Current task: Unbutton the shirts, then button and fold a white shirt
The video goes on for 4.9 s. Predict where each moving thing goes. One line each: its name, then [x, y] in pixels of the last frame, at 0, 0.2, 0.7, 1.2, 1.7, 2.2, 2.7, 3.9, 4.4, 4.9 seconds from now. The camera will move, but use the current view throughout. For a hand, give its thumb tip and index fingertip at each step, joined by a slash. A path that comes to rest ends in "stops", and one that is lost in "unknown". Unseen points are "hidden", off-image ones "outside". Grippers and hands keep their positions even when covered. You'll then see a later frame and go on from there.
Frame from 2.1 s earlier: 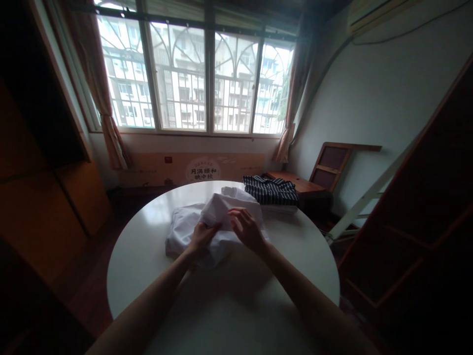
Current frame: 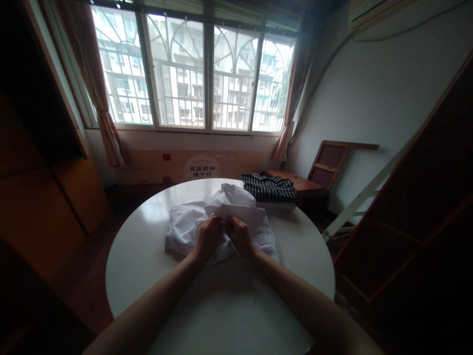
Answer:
left hand: [219, 226]/[222, 222] [219, 224]/[222, 224] [220, 224]/[223, 228] [221, 224]/[224, 226] [223, 226]/[225, 225] [224, 227]/[226, 225] [223, 225]/[226, 224] [212, 223]/[215, 219] [231, 232]/[232, 226] [222, 227]/[226, 225]
right hand: [226, 226]/[225, 228] [226, 226]/[224, 228] [225, 227]/[224, 227] [226, 227]/[226, 227] [227, 227]/[228, 228] [228, 228]/[228, 228] [229, 226]/[229, 227] [230, 228]/[234, 231] [232, 216]/[235, 223] [230, 218]/[232, 222]

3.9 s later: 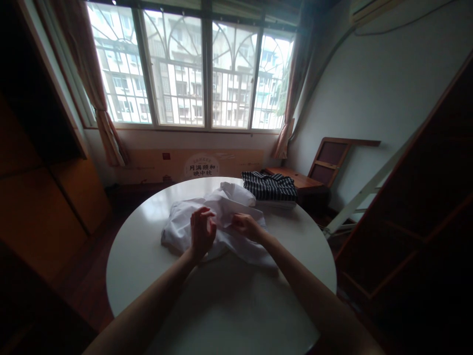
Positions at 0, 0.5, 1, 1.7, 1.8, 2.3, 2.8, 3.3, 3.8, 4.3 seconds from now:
left hand: [212, 222]/[215, 218] [231, 230]/[233, 224] [222, 226]/[226, 223] [225, 227]/[227, 225] [228, 229]/[228, 224] [226, 226]/[227, 226] stops
right hand: [231, 226]/[235, 229] [232, 214]/[236, 221] [230, 217]/[232, 221] [230, 217]/[233, 220] [231, 217]/[233, 221] [228, 219]/[233, 223] [227, 222]/[231, 224] [229, 223]/[234, 224] [237, 212]/[240, 216] [229, 219]/[231, 220]

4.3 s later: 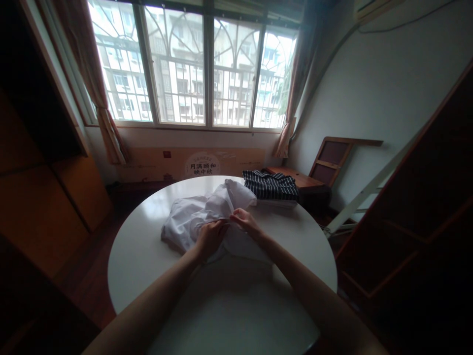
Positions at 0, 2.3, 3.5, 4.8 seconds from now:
white shirt: [217, 217] [226, 248] [218, 249] [220, 257]
left hand: [226, 226]/[228, 227] [145, 177]/[147, 182] [236, 272]/[245, 250] [228, 215]/[229, 212]
right hand: [230, 217]/[232, 219] [319, 170]/[318, 172] [228, 209]/[228, 205] [220, 312]/[223, 309]

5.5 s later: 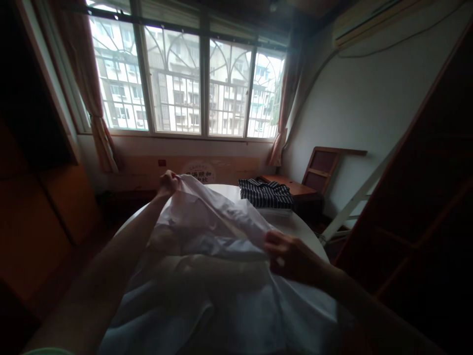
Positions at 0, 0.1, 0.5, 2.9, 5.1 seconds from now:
white shirt: [218, 266] [218, 262] [222, 266] [228, 253] hidden
left hand: [177, 179]/[176, 178] [166, 170]/[165, 169] [189, 180]/[188, 180] [213, 217]/[219, 215] unknown
right hand: [275, 257]/[270, 257] [286, 235]/[281, 232] [280, 218]/[274, 217] [275, 161]/[267, 161] unknown

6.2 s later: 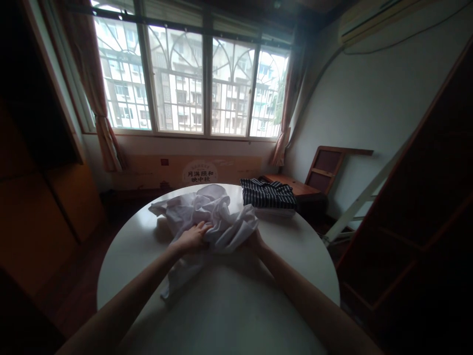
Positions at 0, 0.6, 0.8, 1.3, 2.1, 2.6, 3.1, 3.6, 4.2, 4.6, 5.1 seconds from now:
white shirt: [207, 219] [193, 199] stops
black striped shirt: [269, 194] [269, 194] [268, 194] [266, 200] [258, 250] [246, 269] [230, 265] [226, 266] [230, 268] [236, 268] [234, 250]
left hand: [205, 246]/[212, 226] [193, 217]/[194, 215] [196, 218]/[196, 214] [198, 219]/[198, 217] [198, 219]/[199, 218] [198, 218]/[199, 217] [222, 236]/[226, 231] [222, 238]/[223, 237] [221, 240]/[226, 236] [221, 239]/[226, 236] [211, 232]/[213, 226]
right hand: [241, 222]/[240, 226] [259, 212]/[258, 204] [267, 208]/[267, 201] [269, 222]/[266, 220] [249, 282]/[247, 283] [236, 249]/[241, 243] [222, 243]/[226, 236] [226, 234]/[225, 236] [225, 235]/[227, 237] [232, 232]/[233, 234] [251, 218]/[251, 220]

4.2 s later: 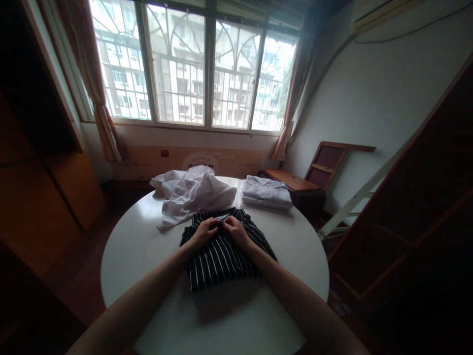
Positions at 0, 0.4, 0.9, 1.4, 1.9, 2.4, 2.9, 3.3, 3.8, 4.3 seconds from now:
black striped shirt: [226, 250] [227, 250] [225, 234] [227, 238] [225, 236] [225, 236] [223, 233] [222, 229] stops
left hand: [219, 228]/[224, 225] [219, 228]/[224, 225] [210, 220]/[212, 215] [230, 228]/[231, 229] [222, 224]/[224, 223] [223, 225]/[224, 225] [220, 225]/[225, 223] [212, 212]/[214, 212] [203, 206]/[205, 205] [222, 221]/[225, 215]
right hand: [223, 224]/[225, 226] [230, 222]/[231, 223] [249, 208]/[249, 211] [244, 208]/[244, 208] [226, 226]/[228, 227] [227, 227]/[225, 230] [239, 216]/[239, 221] [247, 208]/[247, 210] [223, 228]/[224, 227] [228, 224]/[226, 226]

